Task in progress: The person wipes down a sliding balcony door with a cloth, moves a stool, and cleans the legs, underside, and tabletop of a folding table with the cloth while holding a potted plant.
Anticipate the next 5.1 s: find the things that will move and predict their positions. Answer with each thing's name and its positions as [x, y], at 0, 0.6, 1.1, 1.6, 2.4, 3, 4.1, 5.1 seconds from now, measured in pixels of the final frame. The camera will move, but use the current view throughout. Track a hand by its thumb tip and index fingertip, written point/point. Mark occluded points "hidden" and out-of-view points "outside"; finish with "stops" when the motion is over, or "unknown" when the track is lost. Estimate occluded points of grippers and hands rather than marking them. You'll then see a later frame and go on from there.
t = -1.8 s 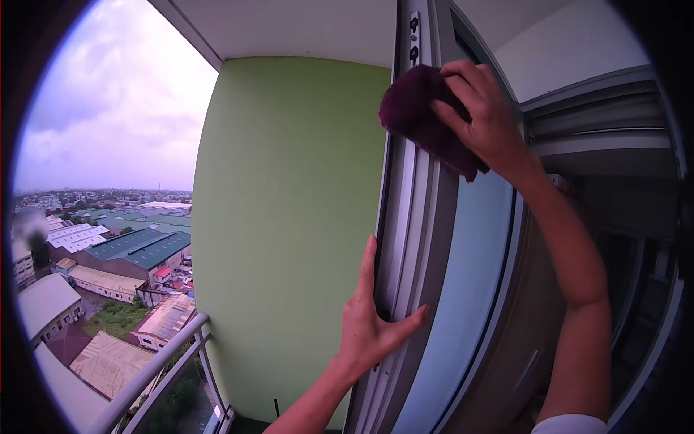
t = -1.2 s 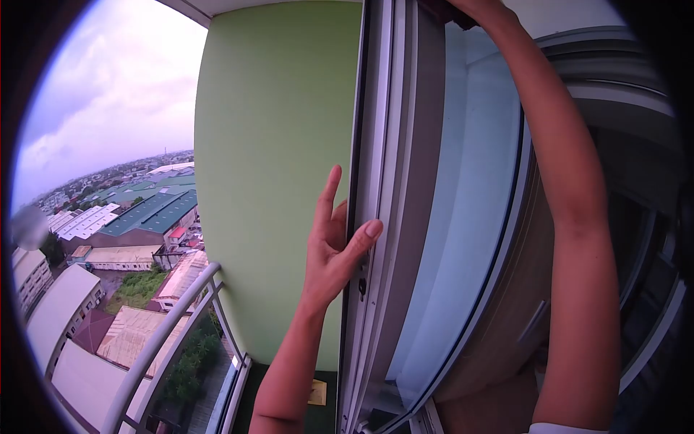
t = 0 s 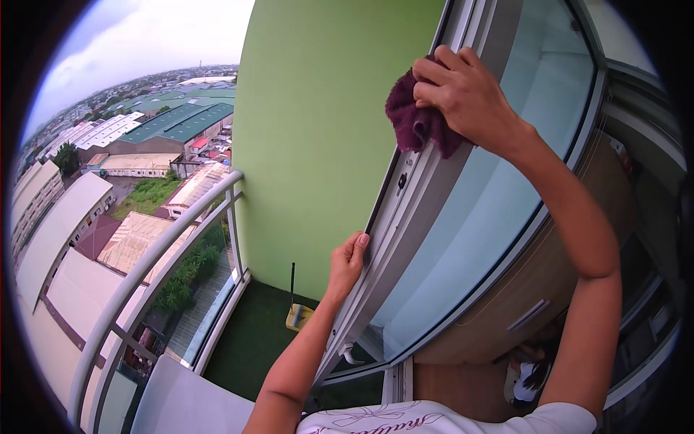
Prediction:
purple cloth: [421, 114] [414, 143] hidden hidden outside [445, 178] [416, 171] [413, 206]
metal-framed glass door: [472, 206] [512, 146] [515, 134] [532, 138] [520, 163] [465, 258] [439, 248] [435, 271]
left hand: [364, 232]/[365, 240] [390, 243]/[377, 217] [406, 264]/[396, 223] [420, 288]/[414, 253] [426, 288]/[415, 251] [366, 266]/[355, 236] [335, 260]/[353, 253] [344, 272]/[355, 259]
right hand: [430, 87]/[438, 83] [433, 130]/[426, 126] unknown

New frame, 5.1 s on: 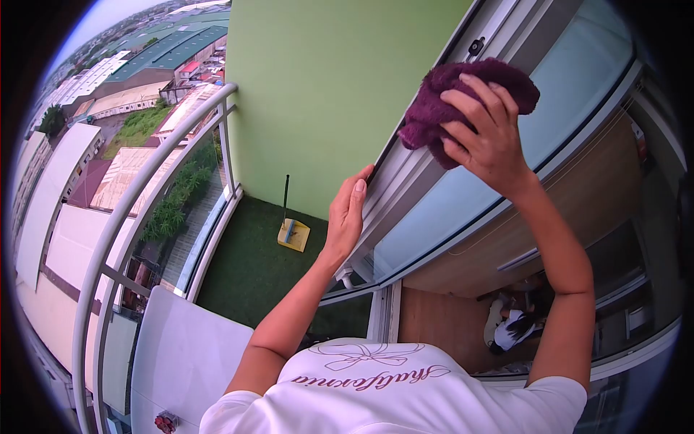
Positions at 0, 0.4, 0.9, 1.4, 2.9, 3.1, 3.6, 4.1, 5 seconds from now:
purple cloth: [455, 106] [352, 252] [388, 201] [355, 237] [329, 253] [325, 267] [362, 226] [345, 220] [402, 157]
metal-framed glass door: [461, 190] [449, 185] [443, 191] [423, 202] [407, 207] [420, 199] [458, 185] [458, 185] [447, 173]
left hand: [358, 178]/[369, 164] [341, 152]/[366, 162] [344, 151]/[366, 165] [343, 159]/[363, 164] [344, 163]/[360, 164] [347, 163]/[362, 162] [338, 203]/[347, 189] [297, 195]/[292, 180] [410, 162]/[416, 141]
right hand: [442, 138]/[448, 127] [342, 260]/[345, 253] [378, 215]/[377, 215] [344, 247]/[342, 236] [330, 270]/[325, 267] [322, 279]/[318, 278] [385, 208]/[368, 200] [384, 208]/[374, 197] [337, 282]/[346, 270]

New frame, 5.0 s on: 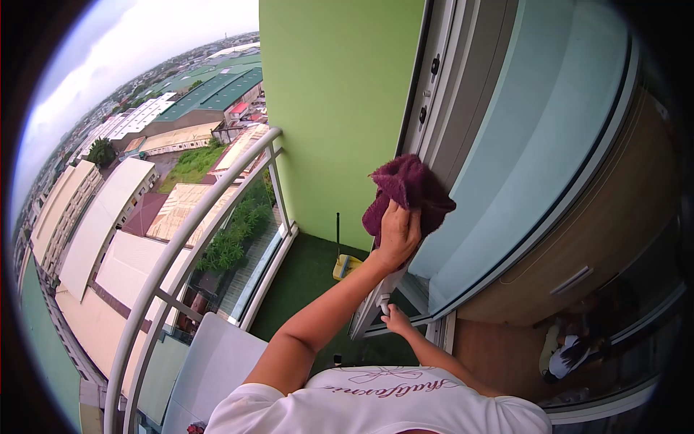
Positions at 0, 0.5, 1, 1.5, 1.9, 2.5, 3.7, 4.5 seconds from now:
purple cloth: [410, 195] [409, 180] [366, 283] [359, 298] [362, 292] [370, 292] [354, 310] [358, 316]
metal-framed glass door: [483, 201] [487, 223] [422, 268] [404, 283] [414, 283] [412, 282] [391, 301] [392, 307]
left hand: [420, 198]/[421, 178] [426, 187]/[426, 169] [374, 282]/[369, 271] [367, 298]/[361, 288] [373, 291]/[359, 287] [383, 296]/[370, 287] [362, 311]/[351, 305] [366, 320]/[356, 313]
right hand: [379, 315]/[388, 304] [379, 312]/[387, 303] [382, 313]/[387, 303] [379, 309]/[385, 303] [387, 313]/[390, 308] [385, 312]/[388, 307] [387, 309]/[389, 304] [398, 315]/[398, 315]

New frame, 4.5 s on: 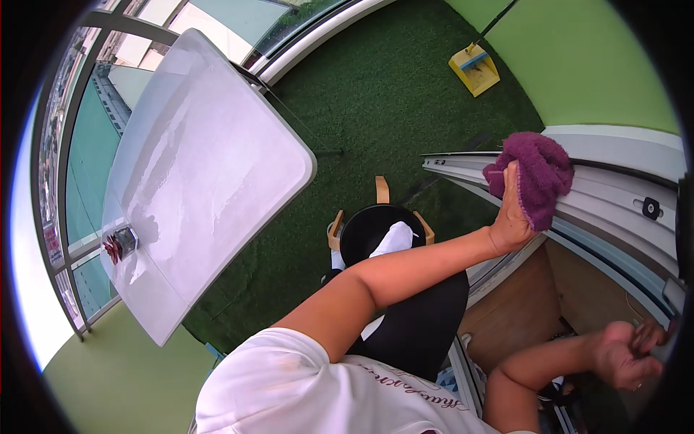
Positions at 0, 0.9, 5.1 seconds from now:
purple cloth: [536, 174] [429, 165] [308, 182]
metal-framed glass door: [596, 222] [582, 221] [402, 193]
left hand: [545, 202]/[541, 163] [428, 175]/[440, 157] [300, 187]/[294, 173]

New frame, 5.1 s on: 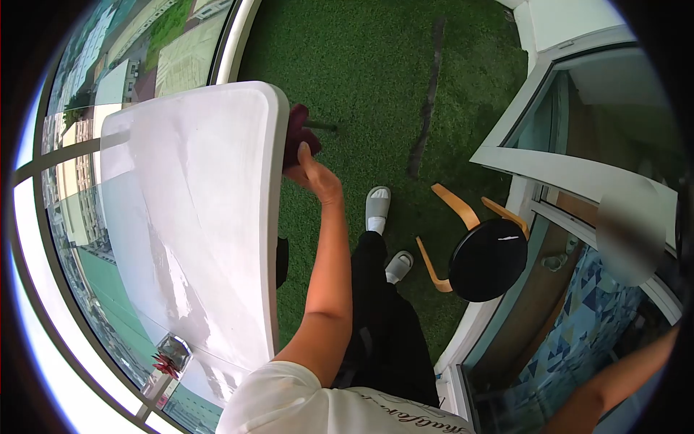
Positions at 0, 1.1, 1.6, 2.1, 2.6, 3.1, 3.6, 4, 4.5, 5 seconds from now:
purple cloth: [298, 135] [301, 2] [130, 86] [157, 124] [207, 118] [298, 125] [221, 123] [228, 116] [275, 125] [273, 112]
left hand: [290, 143]/[278, 140] outside [225, 51]/[224, 69] [257, 89]/[269, 102] [277, 131]/[281, 139] [273, 129]/[273, 135] [276, 131]/[273, 139] [273, 129]/[271, 140] [269, 122]/[274, 142] [316, 123]/[312, 153]

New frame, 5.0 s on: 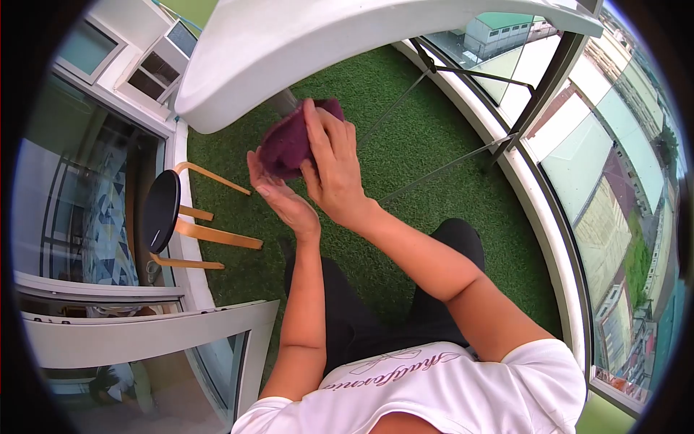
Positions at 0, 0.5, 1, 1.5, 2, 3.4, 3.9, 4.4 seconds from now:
purple cloth: [293, 139] [374, 239] [381, 123] [384, 7] [449, 70] [389, 204] [506, 149] [498, 161]
left hand: [269, 181]/[267, 152] [295, 117]/[305, 96] [295, 112]/[312, 101] [299, 110]/[310, 103] [301, 110]/[314, 103] [295, 111]/[308, 100] stops
right hand: [308, 156]/[311, 100] [381, 229]/[375, 219] [378, 16]/outside outside [452, 74]/[450, 59] [380, 199]/[382, 191] [496, 141]/[510, 138] [494, 152]/[500, 149]

